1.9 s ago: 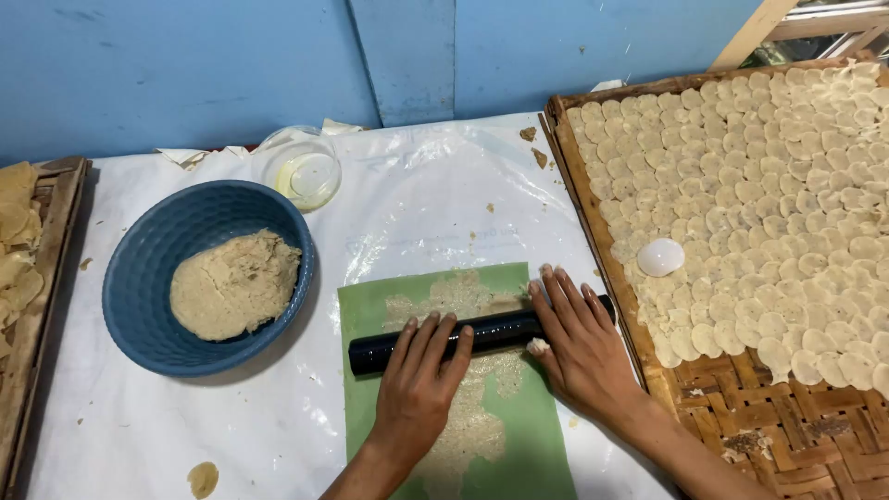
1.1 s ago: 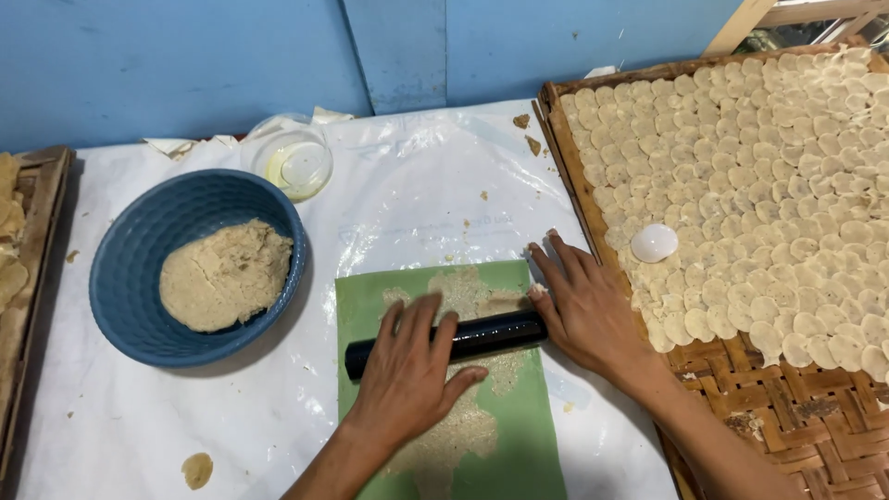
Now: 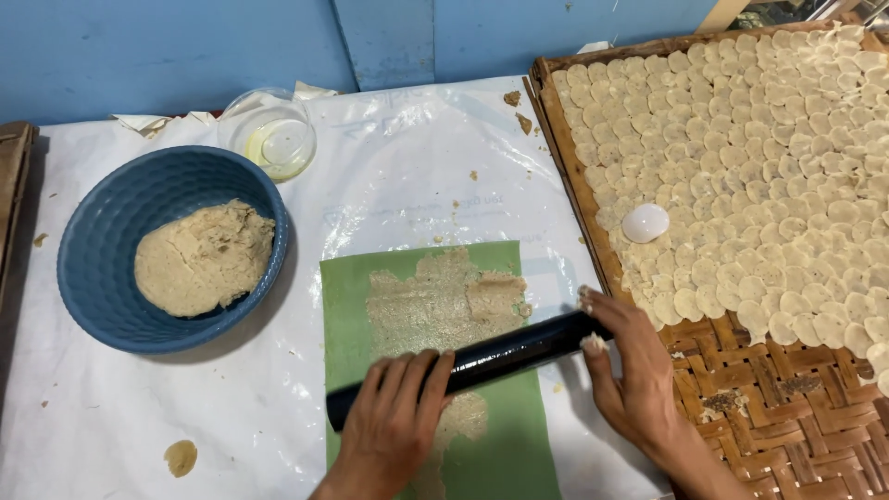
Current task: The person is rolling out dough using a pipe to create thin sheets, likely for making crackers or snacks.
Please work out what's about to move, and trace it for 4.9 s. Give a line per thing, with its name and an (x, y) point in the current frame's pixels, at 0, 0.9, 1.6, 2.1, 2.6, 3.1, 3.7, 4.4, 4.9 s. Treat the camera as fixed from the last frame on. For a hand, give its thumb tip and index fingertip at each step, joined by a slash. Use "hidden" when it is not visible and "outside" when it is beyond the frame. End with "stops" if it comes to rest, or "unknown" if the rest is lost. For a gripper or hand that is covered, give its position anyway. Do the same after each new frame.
black rolling pipe: (469, 365) (451, 330) (410, 297) (425, 303) (447, 319) (447, 351) (444, 304) (453, 333) (459, 371)
left hand: (448, 389)/(443, 349) (420, 346)/(430, 316) (383, 328)/(376, 291) (399, 332)/(392, 297) (421, 341)/(431, 304) (433, 410)/(439, 360) (438, 323)/(435, 283) (460, 371)/(442, 310) (454, 388)/(450, 349)
right hand: (580, 338)/(585, 307) (563, 305)/(556, 287) (544, 324)/(536, 304) (546, 336)/(522, 304) (527, 267)/(525, 229) (534, 351)/(542, 284) (525, 253)/(533, 207) (518, 345)/(533, 278) (557, 355)/(560, 301)

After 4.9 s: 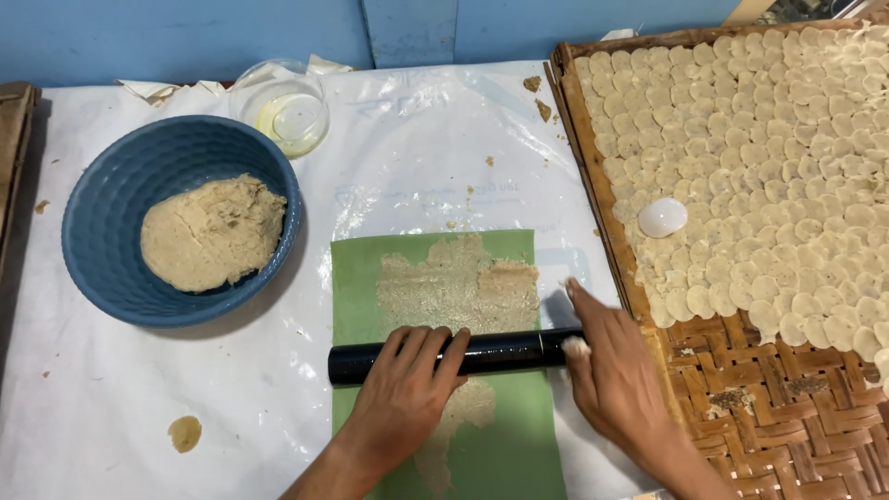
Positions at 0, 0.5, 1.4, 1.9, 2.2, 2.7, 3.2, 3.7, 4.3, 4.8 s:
black rolling pipe: (469, 354) (460, 318) (484, 419) (474, 288) (472, 254) (476, 271) (489, 337) (490, 385) (482, 382) (485, 379)
green sheet with flattened dough: (444, 362) (444, 362) (444, 362) (431, 333) (428, 321) stops
left hand: (463, 371)/(461, 332) (465, 288)/(440, 239) (458, 443)/(462, 398) (452, 308)/(449, 265) (450, 279)/(450, 238) (467, 254)/(437, 213) (470, 410)/(461, 346) (463, 401)/(464, 369) (462, 401)/(463, 370) (465, 399)/(465, 360)
right hand: (570, 342)/(574, 288) (523, 280)/(537, 226) (523, 491)/(536, 456) (519, 459)/(503, 405) (525, 223)/(529, 165) (498, 246)/(509, 193) (533, 403)/(537, 336) (565, 390)/(559, 351) (542, 353)/(531, 342) (528, 299)/(507, 267)

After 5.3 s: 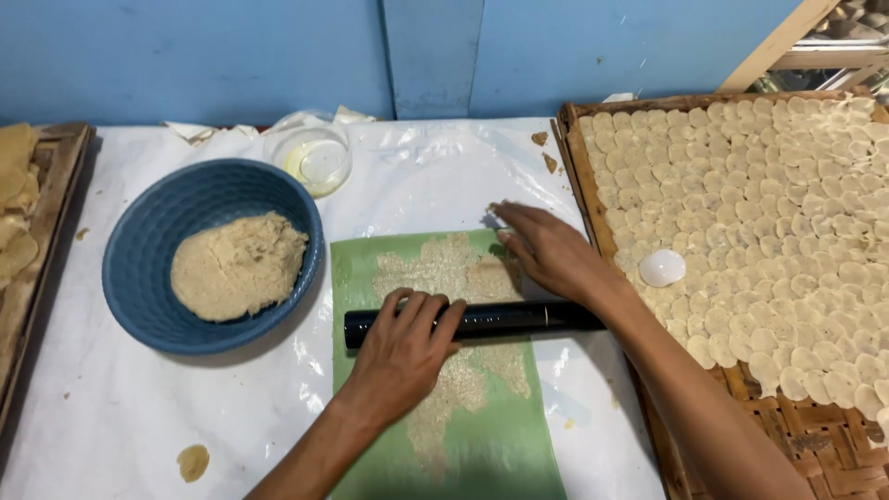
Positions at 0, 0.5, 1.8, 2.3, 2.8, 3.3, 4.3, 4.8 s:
black rolling pipe: (483, 321) (480, 281) (485, 307) (488, 310) (492, 351) (489, 285) (483, 235) (483, 247)
left hand: (458, 338)/(459, 301) (471, 272)/(451, 234) (479, 324)/(448, 269) (486, 326)/(454, 269) (489, 407)/(467, 345) (466, 320)/(456, 272) (473, 191)/(443, 162) (481, 233)/(445, 193)
right hand: (501, 237)/(494, 207) (500, 258)/(502, 219) (523, 312)/(530, 259) (528, 291)/(546, 238) (532, 371)/(545, 308) (527, 309)/(535, 252) (500, 166)/(513, 140) (510, 208)/(523, 172)

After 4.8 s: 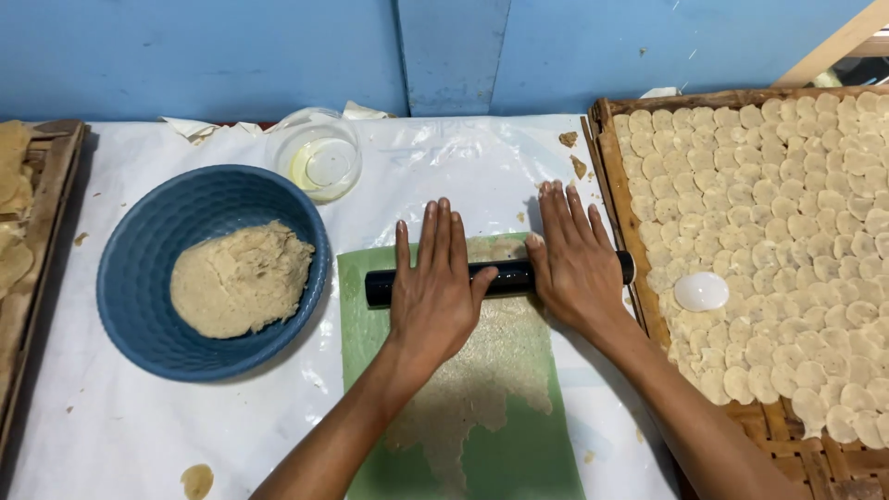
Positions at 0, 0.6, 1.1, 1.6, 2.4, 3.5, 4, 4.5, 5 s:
black rolling pipe: (499, 278) (511, 340) (509, 383) (513, 380) (518, 382) (492, 295) (511, 353) (496, 292) (484, 287)
left hand: (497, 265)/(458, 217) (495, 414)/(483, 353) (464, 405)/(490, 364) (477, 399)/(494, 369) (482, 407)/(494, 374) (486, 305)/(456, 254) (501, 426)/(495, 373) (457, 310)/(462, 276) (478, 283)/(438, 240)
right hand: (530, 235)/(544, 193) (553, 381)/(568, 317) (604, 366)/(597, 306) (575, 378)/(569, 353) (545, 310)/(547, 298) (529, 233)/(543, 193) (578, 371)/(585, 309) (546, 229)/(547, 193) (518, 243)/(527, 196)

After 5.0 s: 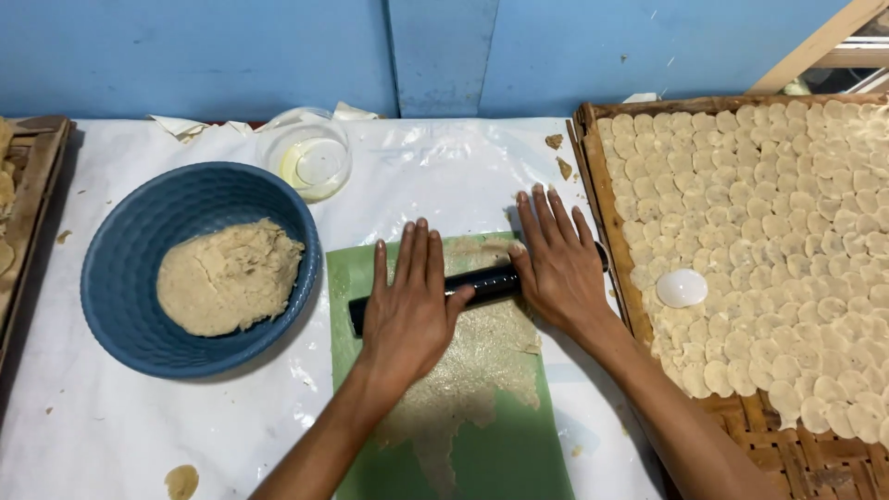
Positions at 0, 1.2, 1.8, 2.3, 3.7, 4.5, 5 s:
black rolling pipe: (479, 287) (485, 346) (554, 404) (499, 385) (485, 398) (344, 385) (320, 385)
left hand: (473, 282)/(434, 240) (480, 403)/(453, 353) (539, 493)/(508, 422) (471, 458)/(448, 406) (473, 483)/(440, 434) (369, 473)/(334, 429) (349, 481)/(315, 437)
right hand: (513, 244)/(521, 198) (441, 318)/(434, 249) (581, 451)/(559, 390) (413, 374)/(403, 298) (522, 404)/(508, 360) (577, 375)/(547, 331) (583, 348)/(560, 306)

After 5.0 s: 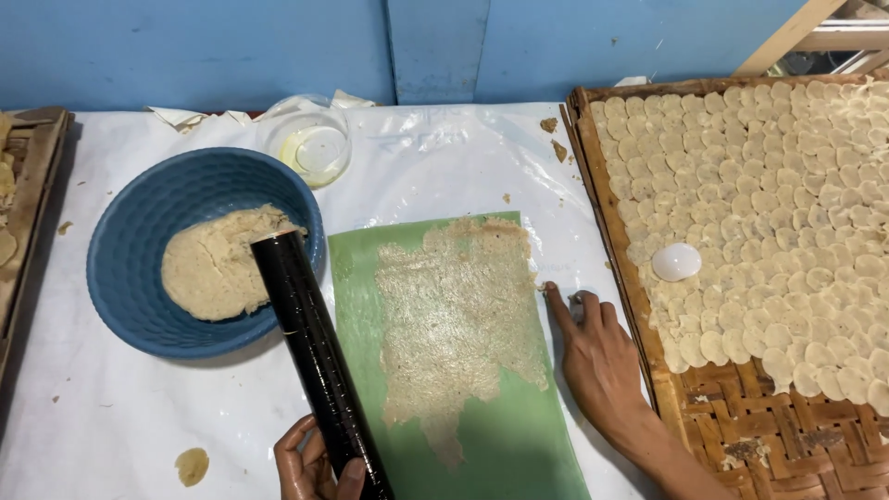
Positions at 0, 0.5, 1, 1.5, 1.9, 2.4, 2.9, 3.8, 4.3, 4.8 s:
black rolling pipe: (320, 368) (321, 359) (327, 355) (330, 355) (333, 355) (443, 294) (458, 244) (471, 272) (466, 223) (463, 194)
left hand: (353, 459)/(317, 419) (353, 452)/(318, 414) (360, 449)/(322, 410) (363, 451)/(325, 410) (368, 450)/(327, 410) (405, 370)/(389, 303) (443, 264)/(451, 224) (433, 290)/(463, 251) (476, 218)/(453, 179) (467, 143)/(444, 118)
right hand: (575, 320)/(552, 280) (554, 276)/(532, 236) (556, 258)/(540, 218) (533, 243)/(538, 229) (514, 251)/(515, 244) (543, 270)/(524, 244) (511, 185)/(511, 153) (547, 251)/(548, 209) (514, 201)/(510, 172) (517, 126)/(520, 102)

